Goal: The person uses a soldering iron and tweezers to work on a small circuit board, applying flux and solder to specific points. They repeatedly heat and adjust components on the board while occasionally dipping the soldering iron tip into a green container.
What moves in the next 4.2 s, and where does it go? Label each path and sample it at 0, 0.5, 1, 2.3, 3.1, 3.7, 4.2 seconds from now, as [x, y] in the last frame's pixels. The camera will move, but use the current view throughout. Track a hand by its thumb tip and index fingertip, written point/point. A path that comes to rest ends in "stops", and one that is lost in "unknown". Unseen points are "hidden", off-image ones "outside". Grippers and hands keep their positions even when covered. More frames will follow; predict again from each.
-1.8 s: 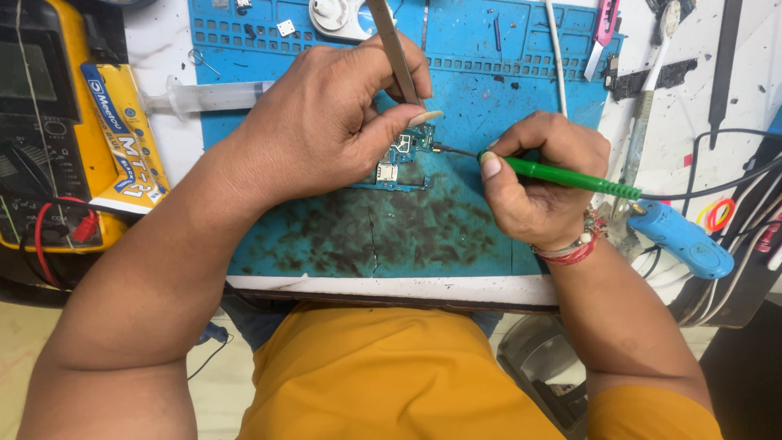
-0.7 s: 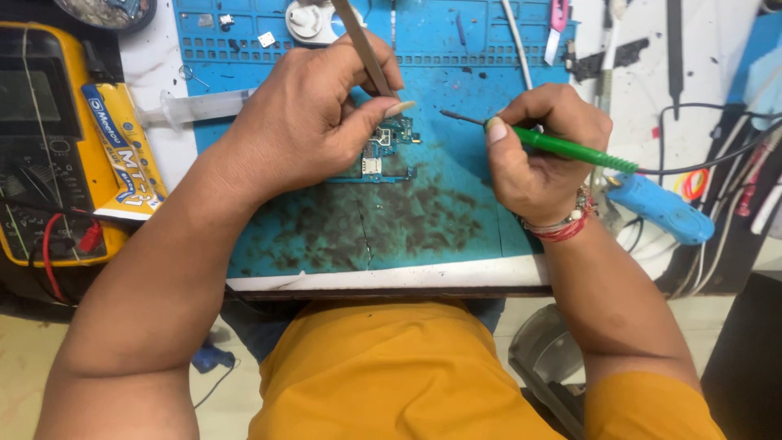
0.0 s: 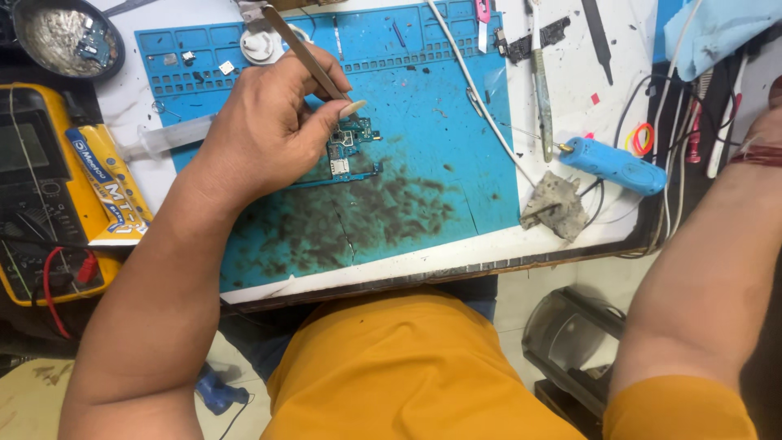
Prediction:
metal tweezers: [305, 57] [300, 53] [354, 119] [399, 39] [446, 74] [442, 65] [439, 63]
small green jar: hidden hidden hidden hidden [314, 48] [324, 33] [331, 40]
left hand: [347, 106]/[339, 80] [343, 103]/[335, 77] [369, 138]/[355, 94] [348, 96]/[316, 41] [338, 62]/[308, 19] [333, 63]/outside [343, 72]/[341, 13]
right hand: [657, 48]/[673, 39] [672, 36]/[705, 3] [364, 128]/[362, 85] [397, 7]/[406, 8] [418, 47]/[407, 6] [389, 59]/[395, 35] [383, 58]/[392, 32]

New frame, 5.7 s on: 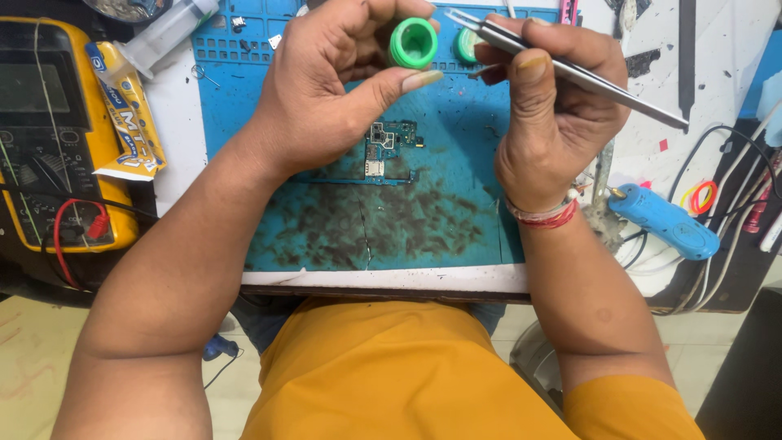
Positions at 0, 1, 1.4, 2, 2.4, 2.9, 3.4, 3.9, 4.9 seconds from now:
metal tweezers: [568, 70] [466, 77] [473, 70] [463, 83] [471, 79] [488, 75] [497, 76] [508, 61] [453, 123]
small green jar: [413, 43] [398, 61] [409, 51] [400, 65] [404, 65] [413, 59] [415, 59] [461, 41] [455, 36]
green jar lid: [469, 46] [422, 59] [430, 48] [416, 64] [421, 67] [438, 53] [439, 60] [473, 36] [460, 25]
left hand: [422, 76]/[422, 24] [412, 86]/outside [416, 78]/outside [420, 87]/[399, 8] [425, 91]/[406, 4] [420, 80]/outside [418, 80]/outside [422, 87]/[418, 8] [412, 114]/[428, 99]
right hand: [529, 64]/[539, 36] [413, 79]/[435, 42] [414, 70]/[446, 37] [419, 80]/[429, 69] [425, 83]/[436, 69] [425, 70]/[461, 40] [429, 78]/[481, 47] [439, 48]/[492, 28] [463, 170]/[489, 80]

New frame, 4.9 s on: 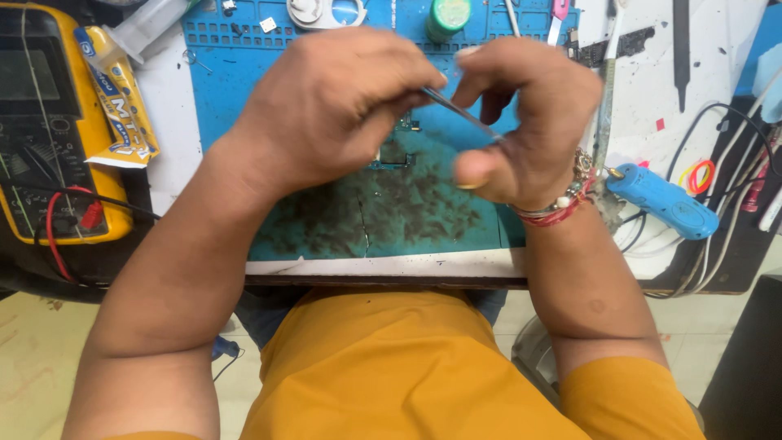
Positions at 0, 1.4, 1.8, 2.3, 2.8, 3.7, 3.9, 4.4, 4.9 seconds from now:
green soldering iron: hidden hidden [505, 180] [485, 176] [480, 175] stops
metal tweezers: [452, 108] [326, 103] [342, 119] [349, 125] [353, 127] [360, 141] stops
left hand: [409, 100]/[426, 84] [378, 110]/[362, 100] [388, 117]/[379, 111] [390, 118]/[381, 113] [390, 121]/[380, 117] stops

